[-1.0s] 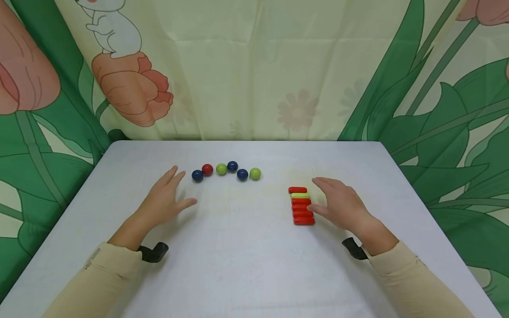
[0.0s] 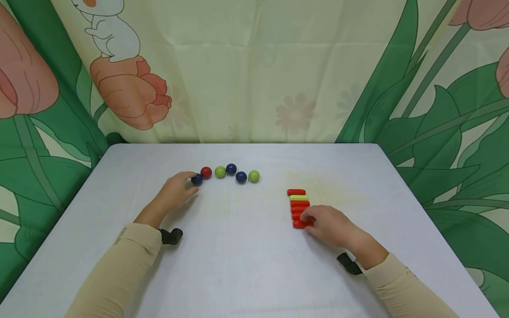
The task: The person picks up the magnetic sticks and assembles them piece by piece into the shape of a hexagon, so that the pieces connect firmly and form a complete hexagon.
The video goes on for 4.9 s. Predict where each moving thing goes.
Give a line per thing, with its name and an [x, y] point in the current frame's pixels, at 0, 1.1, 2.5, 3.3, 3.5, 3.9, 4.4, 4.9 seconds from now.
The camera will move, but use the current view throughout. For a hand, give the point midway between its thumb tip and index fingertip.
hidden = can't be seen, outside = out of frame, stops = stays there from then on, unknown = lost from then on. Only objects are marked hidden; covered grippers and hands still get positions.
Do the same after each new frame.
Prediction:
dark blue magnetic ball: [196, 179] [210, 198] [234, 212] [238, 217] [238, 218] [240, 218] [234, 218] [229, 218]
red magnetic stick: [302, 224] [297, 228] [265, 216] [257, 216] [255, 217] [255, 217] [250, 219] [244, 220]
left hand: [198, 182] [214, 198] [242, 215] [245, 220] [246, 220] [246, 221] [242, 221] [240, 220]
right hand: [308, 228] [300, 232] [265, 218] [256, 217] [255, 218] [254, 219] [259, 219] [260, 217]

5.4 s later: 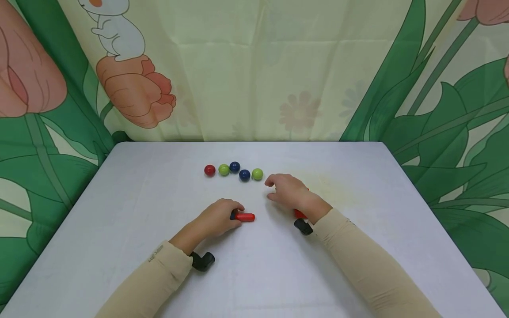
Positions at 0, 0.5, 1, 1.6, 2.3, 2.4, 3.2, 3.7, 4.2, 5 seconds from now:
dark blue magnetic ball: [233, 215] [222, 213] [219, 213] [219, 213] [219, 213] [220, 212] [221, 213] [222, 213] hidden hidden
red magnetic stick: [245, 217] [234, 211] [231, 210] [231, 211] [232, 211] [231, 211] [232, 212] [233, 212] [232, 213] [226, 214]
light green magnetic ball: [257, 174] [257, 175] [256, 176] [252, 182] [258, 188] [257, 192] [247, 206] [247, 206] [245, 209] [238, 209]
left hand: [244, 220] [235, 217] [231, 215] [231, 216] [232, 216] [232, 216] [234, 217] [234, 218] [237, 216] [230, 217]
right hand: [269, 191] [262, 174] [260, 175] [255, 177] [260, 188] [260, 191] [248, 206] [247, 207] [248, 208] [298, 187]

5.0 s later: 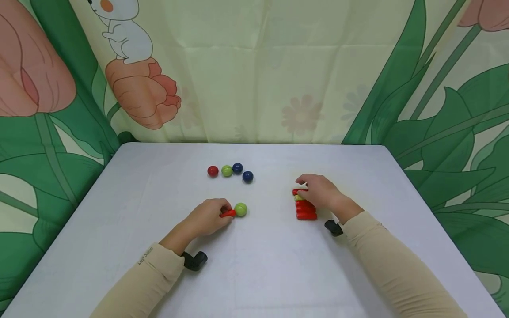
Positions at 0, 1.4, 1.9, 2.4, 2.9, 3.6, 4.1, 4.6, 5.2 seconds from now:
dark blue magnetic ball: hidden [211, 234] [211, 234] [207, 235] [204, 235] [202, 235] [197, 238] [191, 237] [196, 240]
red magnetic stick: [228, 214] [225, 216] [222, 226] [219, 227] hidden hidden [208, 231] [200, 230] [205, 228]
light green magnetic ball: [240, 209] [234, 208] [235, 210] [233, 211] [232, 212] [229, 211] [220, 208] [216, 208] [215, 208]
red magnetic stick: [300, 192] [292, 188] [274, 195] [258, 205] [249, 209] [245, 210] [234, 206] [229, 205] [227, 201]
left hand: [232, 217] [231, 216] [238, 211] [236, 213] [236, 214] [238, 213] [228, 211] [223, 210] [223, 208]
right hand: [300, 189] [296, 189] [278, 196] [260, 207] [251, 210] [249, 210] [256, 194] [253, 181] [248, 180]

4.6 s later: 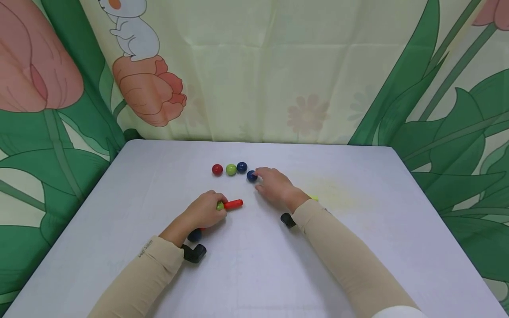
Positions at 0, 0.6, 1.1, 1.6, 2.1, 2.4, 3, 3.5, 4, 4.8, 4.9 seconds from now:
dark blue magnetic ball: [195, 235] [200, 239] [209, 242] [217, 245] [211, 242] stops
red magnetic stick: [204, 228] [209, 226] [215, 226] [221, 228] [215, 228] stops
dark blue magnetic ball: [252, 176] [251, 178] [254, 184] [255, 187] [255, 188] [254, 191] [253, 198] [250, 202] stops
left hand: [227, 209] [227, 207] [229, 208] [235, 207] [232, 205] [233, 206] [234, 208] [233, 209] [232, 209] [242, 204] [242, 204]
right hand: [257, 180] [252, 180] [253, 184] [254, 187] [255, 188] [254, 191] [253, 199] [250, 202] [249, 201] [273, 195] [281, 193]

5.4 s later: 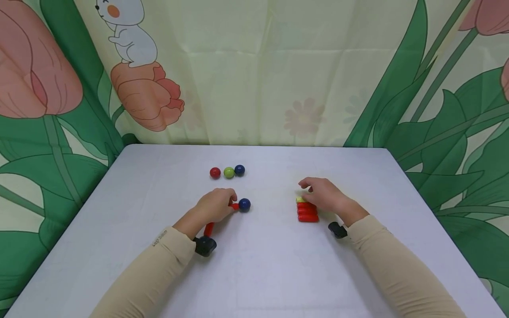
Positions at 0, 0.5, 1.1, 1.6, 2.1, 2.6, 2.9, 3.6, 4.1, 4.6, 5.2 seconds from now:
dark blue magnetic ball: [205, 241] hidden hidden hidden hidden hidden [200, 251] [202, 264] stops
red magnetic stick: [209, 229] [202, 230] [201, 230] [201, 230] [201, 230] [201, 229] [204, 231] [203, 247] [200, 241] [198, 242] [198, 248]
red magnetic stick: [235, 206] [227, 207] [226, 206] [226, 206] [227, 207] [226, 207] [225, 209] [213, 222] [209, 222] [206, 222] [203, 222]
dark blue magnetic ball: [244, 205] [238, 205] [236, 204] [236, 205] [236, 205] [236, 205] [236, 205] [230, 209] [229, 208] [226, 206] [222, 204]
yellow-green magnetic stick: [301, 200] [303, 197] [291, 196] [270, 202] [255, 205] [250, 205] [249, 203] [243, 206] [242, 206] [238, 205] [234, 203]
left hand: [237, 208] [231, 208] [229, 210] [229, 210] [229, 210] [227, 208] [225, 210] [235, 212] [235, 212] [234, 210] [231, 207]
right hand: [304, 192] [307, 196] [295, 196] [273, 202] [257, 205] [253, 205] [253, 203] [251, 202] [249, 204] [247, 201] [246, 178]

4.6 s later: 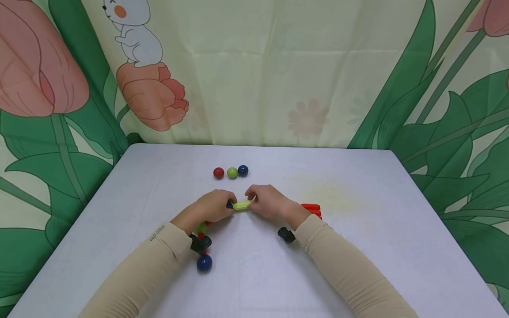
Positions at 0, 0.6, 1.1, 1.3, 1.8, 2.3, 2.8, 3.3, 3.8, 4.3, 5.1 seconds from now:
dark blue magnetic ball: [243, 170] [243, 170] [242, 171] [244, 172] [249, 181] [255, 190] [257, 199] [253, 201] [254, 200] [253, 202] [248, 198]
right hand: [250, 201] [250, 178] [246, 173] [247, 172] [250, 180] [257, 190] [258, 198] [255, 201] [255, 202] [264, 198] [301, 197]

